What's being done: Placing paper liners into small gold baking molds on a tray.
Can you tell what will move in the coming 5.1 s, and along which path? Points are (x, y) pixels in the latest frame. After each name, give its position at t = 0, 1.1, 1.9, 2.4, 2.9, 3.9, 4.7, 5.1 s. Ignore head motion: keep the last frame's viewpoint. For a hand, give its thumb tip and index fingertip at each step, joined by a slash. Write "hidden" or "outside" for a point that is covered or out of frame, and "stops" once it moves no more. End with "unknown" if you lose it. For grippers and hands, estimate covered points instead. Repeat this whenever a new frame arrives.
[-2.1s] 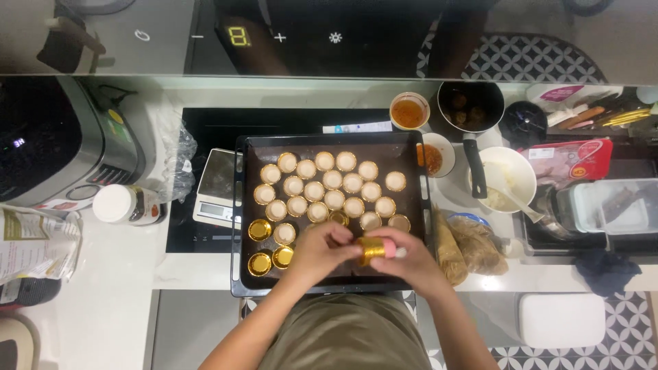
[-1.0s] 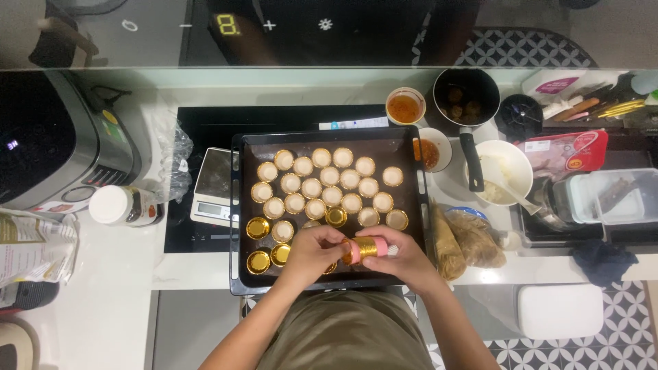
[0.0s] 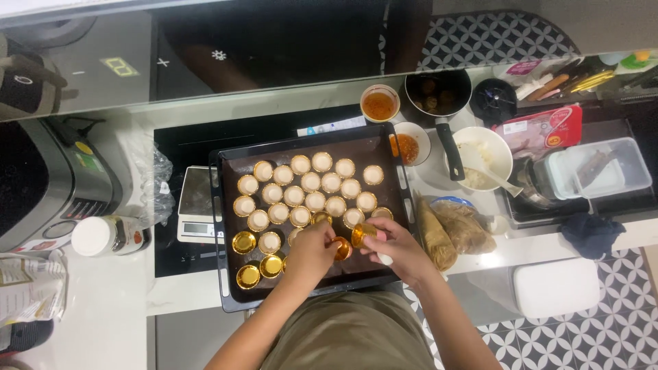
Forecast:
stack of gold molds: (364, 236) (374, 227) (386, 237) (390, 234) (384, 218) (375, 196) (386, 199) (383, 182)
stack of white paper liners: (385, 258) (401, 231) (408, 260) (412, 258) (406, 240) hidden hidden hidden
small gold mold: hidden (364, 230) (339, 229) stops
gold mold with paper liner: (344, 168) (344, 168) (344, 168) (363, 160) (364, 151) stops
left hand: (340, 242)/(332, 239) (364, 224)/(357, 221) (344, 164)/(339, 156) (356, 160)/(348, 150) (345, 174)/(339, 165) (331, 148)/(326, 145) (347, 190)/(347, 187) (355, 194)/(351, 191)
right hand: (367, 239)/(365, 225) (377, 237)/(373, 216) (387, 242)/(384, 225) (392, 240)/(390, 221) (384, 224)/(382, 208) (371, 207)/(374, 191) (385, 207)/(384, 190) (382, 189)/(381, 174)

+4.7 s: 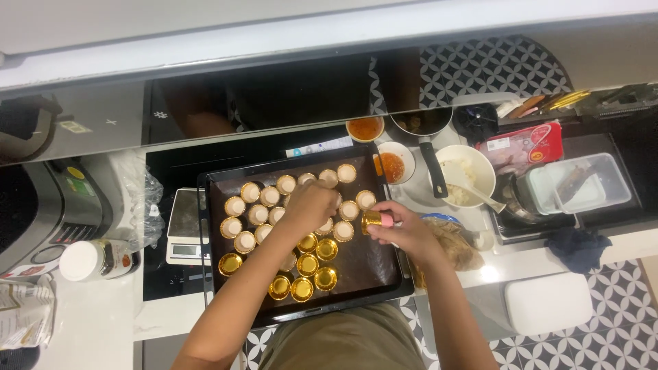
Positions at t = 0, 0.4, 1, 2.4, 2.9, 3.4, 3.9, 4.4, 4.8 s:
stack of gold molds: (372, 221) (369, 203) (372, 228) (384, 254) (392, 242) (391, 248) (405, 247) (394, 259) (396, 258)
stack of white paper liners: hidden hidden (396, 232) (410, 262) (415, 255) (414, 258) (429, 259) (420, 266) (389, 264)
small gold mold: hidden hidden hidden hidden (372, 237) (384, 250) (373, 247) hidden hidden
small gold mold: hidden hidden hidden hidden hidden hidden hidden (384, 261) (369, 266)
left hand: (334, 212)/(334, 208) (343, 215)/(339, 213) (364, 236)/(360, 225) (351, 250)/(343, 238) (373, 233)/(369, 229) (384, 247)/(380, 234) (373, 243)/(367, 235) (383, 255)/(378, 249) (374, 275)/(370, 250)
right hand: (371, 229)/(371, 211) (368, 211)/(367, 196) (367, 245)/(367, 218) (380, 270)/(383, 243) (386, 255)/(394, 234) (388, 260)/(391, 236) (400, 259)/(404, 237) (392, 274)/(393, 246) (398, 267)/(397, 242)

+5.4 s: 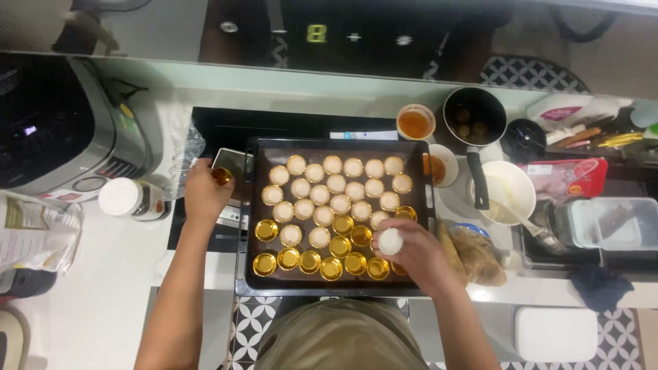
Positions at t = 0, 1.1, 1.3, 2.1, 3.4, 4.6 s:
stack of gold molds: (221, 177) (233, 169) stops
stack of white paper liners: (390, 242) (322, 269) (324, 266) (330, 261) (330, 245) (342, 250)
white paper liner: hidden hidden hidden hidden (360, 235) (414, 217)
left hand: (232, 178)/(211, 160) (317, 260)/(309, 264) (318, 259)/(314, 261) (321, 257)/(316, 254) (331, 259)/(330, 235) (341, 262)/(340, 241)
right hand: (402, 232)/(384, 226) (325, 252)/(312, 247) (327, 249)/(314, 245) (335, 242)/(320, 242) (362, 233)/(363, 217) (407, 215)/(433, 195)

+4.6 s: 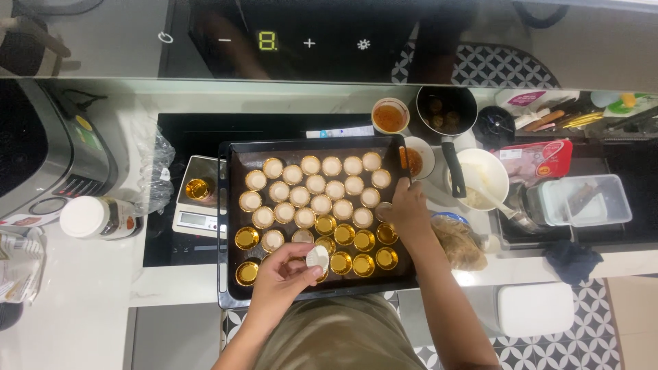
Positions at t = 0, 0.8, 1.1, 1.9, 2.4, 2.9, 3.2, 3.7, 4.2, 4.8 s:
stack of white paper liners: (318, 258) (335, 261) (339, 264) (340, 267) (338, 270) (330, 266) (332, 268) (329, 268) (330, 269) (338, 264)
white paper liner: hidden hidden hidden (352, 264) (353, 268) (399, 233) (384, 231) (383, 231) (382, 233) hidden
left hand: (318, 271)/(315, 249) (337, 280)/(333, 250) (341, 280)/(339, 249) (341, 283)/(338, 253) (339, 283)/(337, 254) (326, 276)/(328, 250) stops
right hand: (379, 211)/(400, 188) (338, 258)/(345, 253) (346, 256)/(347, 251) (351, 258)/(356, 246) (355, 261)/(353, 239) (403, 228)/(413, 208) (389, 227)/(403, 214) (380, 230)/(408, 208) (381, 232)/(410, 209) (347, 255)/(352, 250)

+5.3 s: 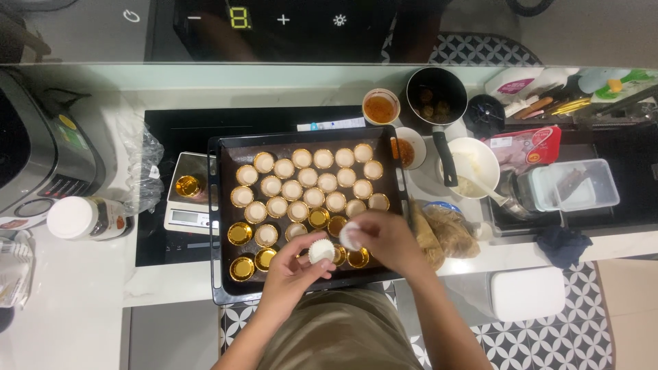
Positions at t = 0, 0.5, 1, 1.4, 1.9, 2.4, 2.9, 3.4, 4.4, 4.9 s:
stack of white paper liners: (321, 253) (310, 252) (308, 254) (310, 254) (318, 254) (325, 259) (321, 258) (321, 258) (313, 258) (294, 256)
white paper liner: hidden hidden hidden hidden hidden hidden hidden hidden (327, 258) (339, 226)
left hand: (326, 263)/(325, 237) (315, 260)/(313, 236) (314, 261)/(311, 237) (310, 257)/(314, 238) (294, 246)/(319, 237) (307, 252)/(323, 240) (309, 255)/(318, 238) (308, 255)/(319, 242) (296, 248)/(317, 240) (301, 252)/(306, 239)
right hand: (349, 235)/(347, 232) (362, 226)/(367, 217) (373, 233)/(363, 229) (365, 244)/(350, 234) (340, 249)/(338, 239) (324, 251)/(334, 249) (327, 250)/(324, 239) (327, 250)/(331, 238) (331, 248)/(332, 231) (344, 222)/(348, 211)

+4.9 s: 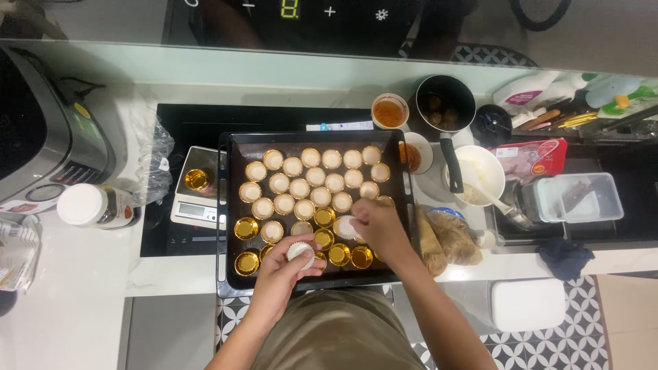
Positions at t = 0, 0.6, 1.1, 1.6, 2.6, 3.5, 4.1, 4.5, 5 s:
stack of white paper liners: (300, 255) (298, 259) (301, 259) (313, 257) (297, 262) (286, 266) (280, 270) (282, 269) (272, 262)
white paper liner: (345, 227) (343, 226) (341, 224) (330, 214) (330, 214) (330, 214) (330, 214) (330, 214) hidden
white paper liner: hidden hidden hidden hidden hidden (306, 257) (306, 259) (307, 259) (321, 222)
left hand: (307, 251)/(313, 238) (305, 257)/(311, 241) (285, 245)/(311, 240) (292, 245)/(315, 238) (279, 253)/(299, 247) (289, 256)/(300, 248) (278, 255)/(292, 244) (278, 254)/(291, 244) (276, 255)/(286, 239)
right hand: (350, 223)/(355, 213) (347, 250)/(340, 232) (338, 243)/(337, 234) (314, 249)/(319, 243) (305, 253)/(308, 243) (307, 252)/(305, 237) (308, 255)/(306, 233) (310, 254)/(306, 235) (321, 216)/(322, 204)

